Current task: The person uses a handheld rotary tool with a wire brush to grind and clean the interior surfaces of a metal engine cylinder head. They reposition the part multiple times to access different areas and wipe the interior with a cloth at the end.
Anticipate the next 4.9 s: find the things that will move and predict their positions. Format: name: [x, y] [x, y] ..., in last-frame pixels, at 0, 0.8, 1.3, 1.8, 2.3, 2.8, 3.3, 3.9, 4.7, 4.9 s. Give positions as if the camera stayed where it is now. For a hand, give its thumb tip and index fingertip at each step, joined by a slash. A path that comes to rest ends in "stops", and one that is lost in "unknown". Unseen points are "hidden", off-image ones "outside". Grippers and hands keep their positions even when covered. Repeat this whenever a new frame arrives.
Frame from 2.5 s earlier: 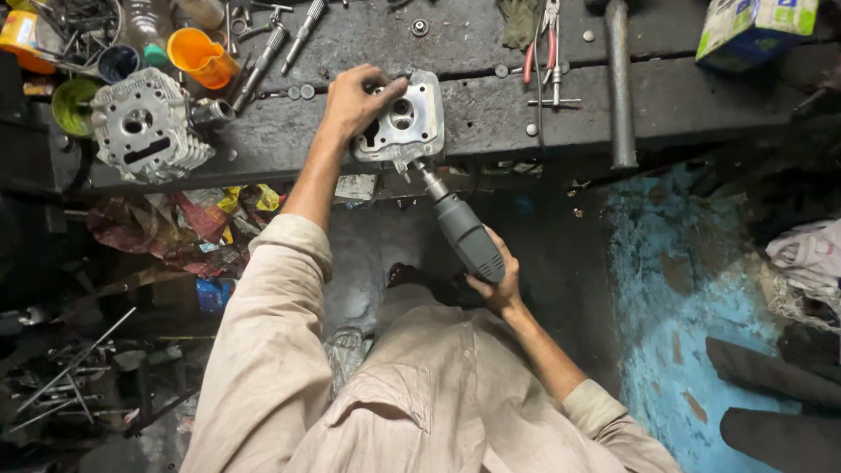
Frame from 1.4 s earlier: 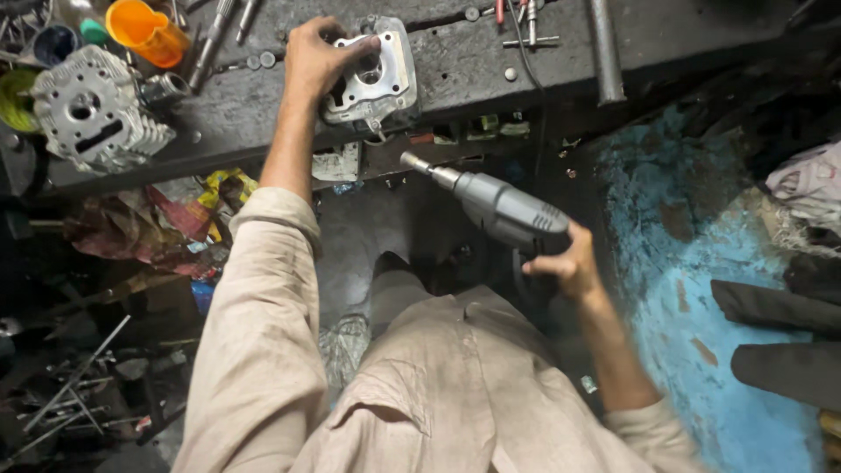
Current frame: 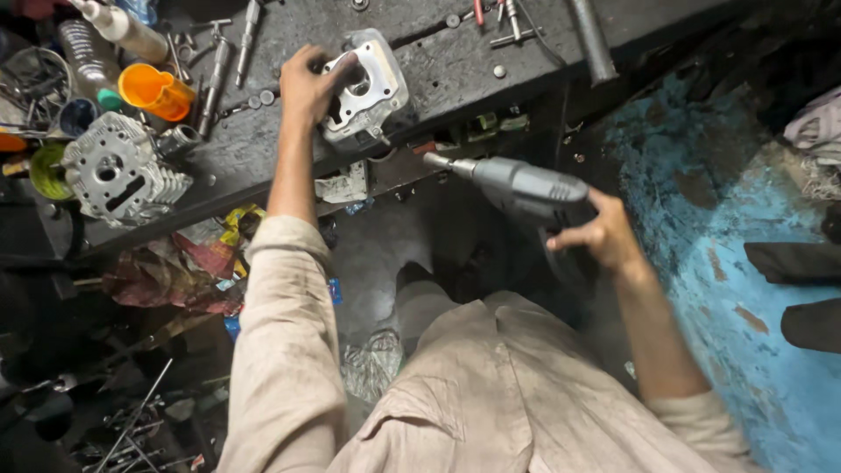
grey electric drill: [526, 192] [447, 166] [485, 210] [472, 195] [448, 204] [467, 169] [482, 132] [481, 186] [464, 160] [515, 185]
left hand: [366, 44]/[337, 50] [367, 44]/[341, 47] [348, 14]/[339, 29] [339, 19]/[328, 29] [339, 20]/[331, 33] [337, 23]/[330, 36] [329, 12]/[323, 25] [324, 29]/[319, 47] [314, 27]/[308, 41] [341, 27]/[322, 35]
right hand: [548, 241]/[545, 190] [497, 208]/[470, 135] [515, 256]/[507, 213] [490, 248]/[484, 220] [459, 248]/[463, 195] [487, 204]/[477, 188] [521, 173]/[503, 145] [496, 236]/[500, 181] [505, 209]/[494, 145] [539, 231]/[534, 189]

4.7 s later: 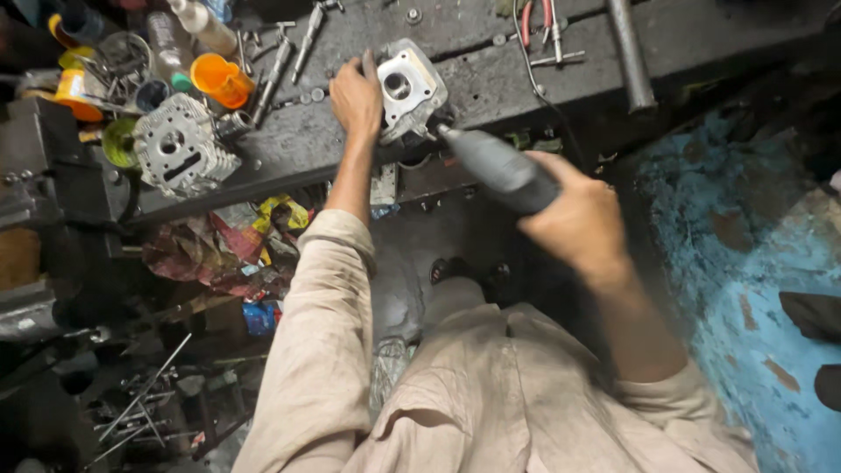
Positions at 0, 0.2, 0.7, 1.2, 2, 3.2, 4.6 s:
grey electric drill: [499, 171] [546, 202] [482, 198] [512, 155] [501, 211] [488, 224] [503, 216]
left hand: [374, 36]/[365, 49] [398, 38]/[379, 44] [415, 63]/[396, 43] [417, 63]/[397, 43] [412, 55]/[386, 52] [433, 76]/[402, 50] [426, 77]/[397, 50]
right hand: [535, 222]/[531, 159] [566, 249]/[565, 208] [495, 245]/[501, 204] [543, 203]/[529, 177] [507, 253]/[520, 200] [495, 252]/[511, 204] [513, 268]/[502, 248]

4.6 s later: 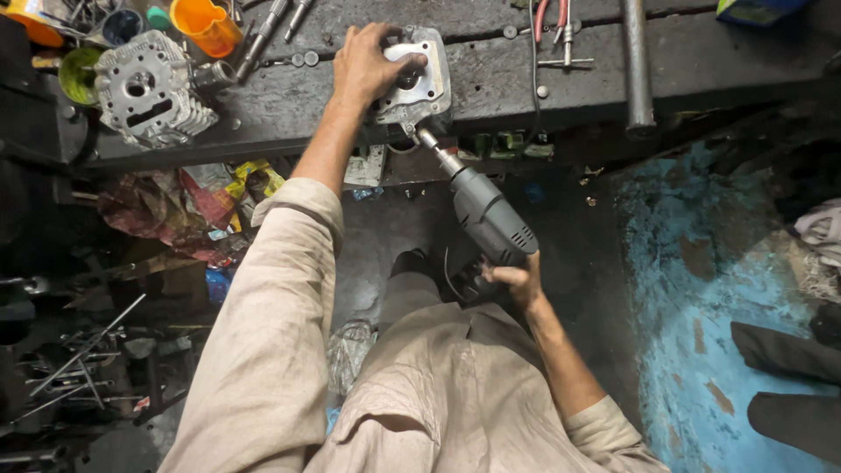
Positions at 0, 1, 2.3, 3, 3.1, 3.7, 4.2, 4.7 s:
grey electric drill: [489, 217] [484, 196] [426, 211] [447, 198] [446, 192] [441, 206] [440, 199] [482, 186]
smooth-edged metal cylinder head: [409, 81] [413, 79] [399, 69] [391, 76] [390, 73] [394, 81] stops
left hand: [432, 59]/[405, 24] [434, 53]/[401, 22] [412, 40]/[380, 20] [411, 53]/[393, 18] [409, 52]/[391, 15] [414, 67]/[400, 27] [414, 58]/[402, 24] [419, 52]/[406, 20]
right hand: [492, 270]/[483, 249] [477, 247]/[473, 227] [417, 248]/[456, 193] [442, 212]/[464, 160] [438, 205]/[460, 152] [444, 238]/[462, 181] [422, 223]/[437, 164] [505, 242]/[494, 188]

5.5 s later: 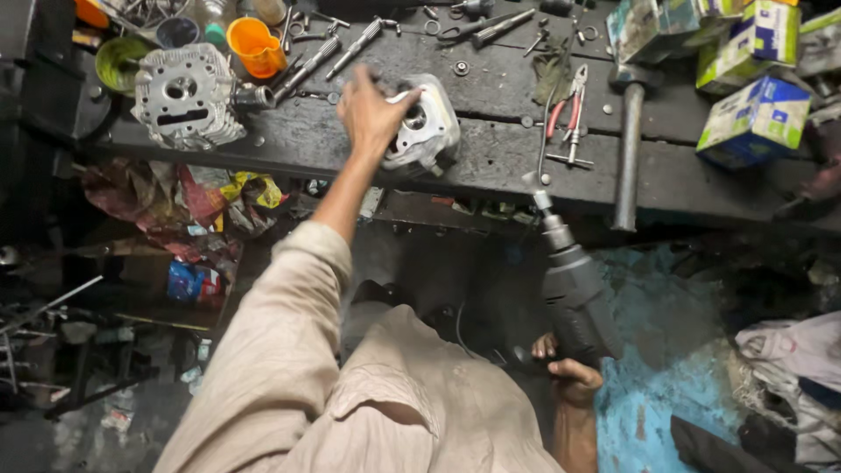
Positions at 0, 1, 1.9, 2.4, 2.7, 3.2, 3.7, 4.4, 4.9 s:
grey electric drill: [574, 296] [548, 308] [518, 280] [501, 279] [493, 271] [492, 268] [490, 267] [488, 263] [491, 270]
smooth-edged metal cylinder head: [419, 125] [466, 144] [461, 145] stops
left hand: [421, 91]/[377, 69] [459, 104]/[441, 98] [453, 98]/[440, 101] [448, 95]/[436, 99] [447, 93]/[434, 97] [444, 94]/[432, 99] [446, 93]/[433, 97] stops
right hand: [559, 374]/[547, 341] [530, 364]/[522, 349] [518, 319]/[524, 289] [498, 306]/[523, 264] [474, 296]/[506, 254] [470, 294]/[487, 269] [467, 293]/[475, 279] [466, 289]/[472, 277] [466, 290]/[468, 283]

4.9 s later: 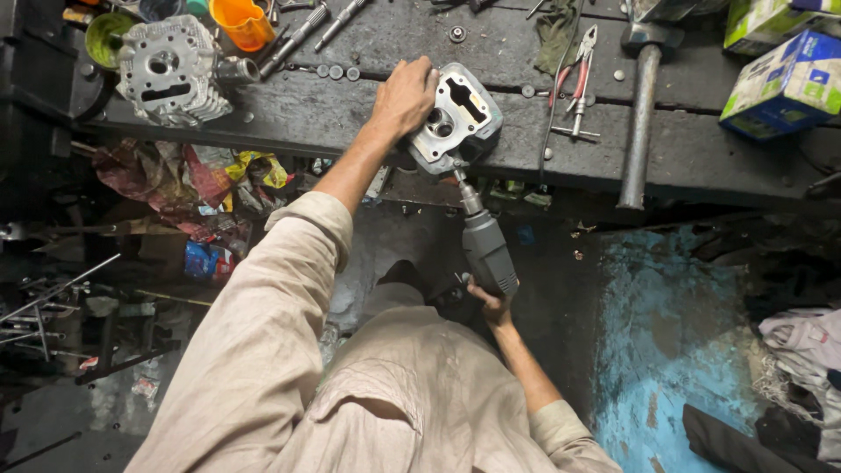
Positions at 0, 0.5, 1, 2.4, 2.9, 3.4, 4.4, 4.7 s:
grey electric drill: [488, 250] [486, 249] [487, 247] [530, 301] [537, 198] [443, 93] [584, 184] [581, 161]
smooth-edged metal cylinder head: [452, 118] [455, 120] [459, 119] [458, 114] [423, 103] [423, 103] [430, 94] [432, 97]
left hand: [444, 65]/[432, 70] [447, 66]/[435, 71] [449, 66]/[437, 68] [434, 59]/[422, 60] [393, 102]/[357, 83] [347, 259]/[327, 244] [413, 180]/[412, 115] [418, 189]/[413, 123]
right hand: [461, 271]/[463, 263] [460, 274]/[465, 264] [460, 275]/[471, 262] [507, 333]/[526, 307] [529, 249]/[565, 201] [478, 148]/[466, 87] [636, 231]/[619, 152] [634, 193]/[615, 117]

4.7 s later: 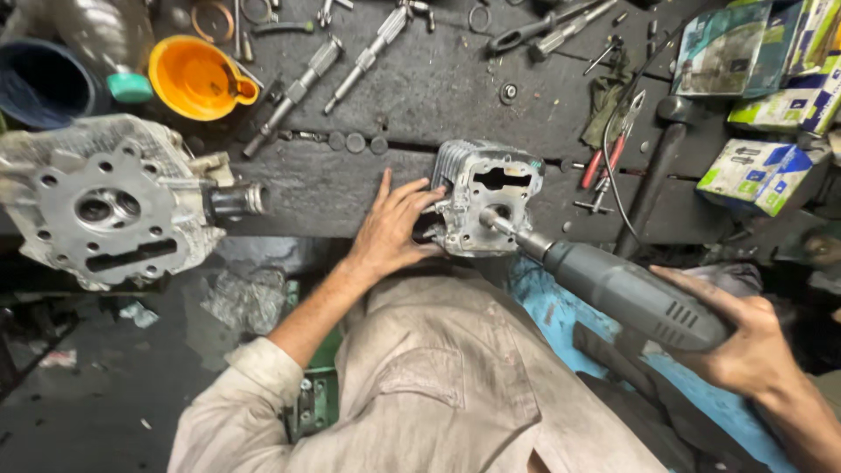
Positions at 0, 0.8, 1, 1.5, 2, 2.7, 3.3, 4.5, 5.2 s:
grey electric drill: [620, 292] [691, 238] [651, 251] [571, 254] [641, 260] [624, 314] [615, 293] [584, 259] [606, 288]
smooth-edged metal cylinder head: [486, 200] [498, 228] [507, 240] [507, 240] [507, 240] [533, 228] [449, 201] [467, 213] [471, 206]
left hand: [437, 251]/[441, 189] [432, 240]/[407, 184] [440, 251]/[399, 202] [460, 266]/[427, 207] [461, 256]/[420, 190] [473, 240]/[473, 205] [386, 185]/[359, 171] [422, 135]/[435, 108] [434, 144]/[436, 117]
right hand: [662, 347]/[663, 271] [718, 303]/[725, 218] [689, 308]/[689, 229] [678, 285]/[603, 217] [688, 315]/[671, 240] [605, 357]/[621, 334] [605, 342]/[614, 322] [622, 325]/[617, 251] [642, 349]/[637, 270]

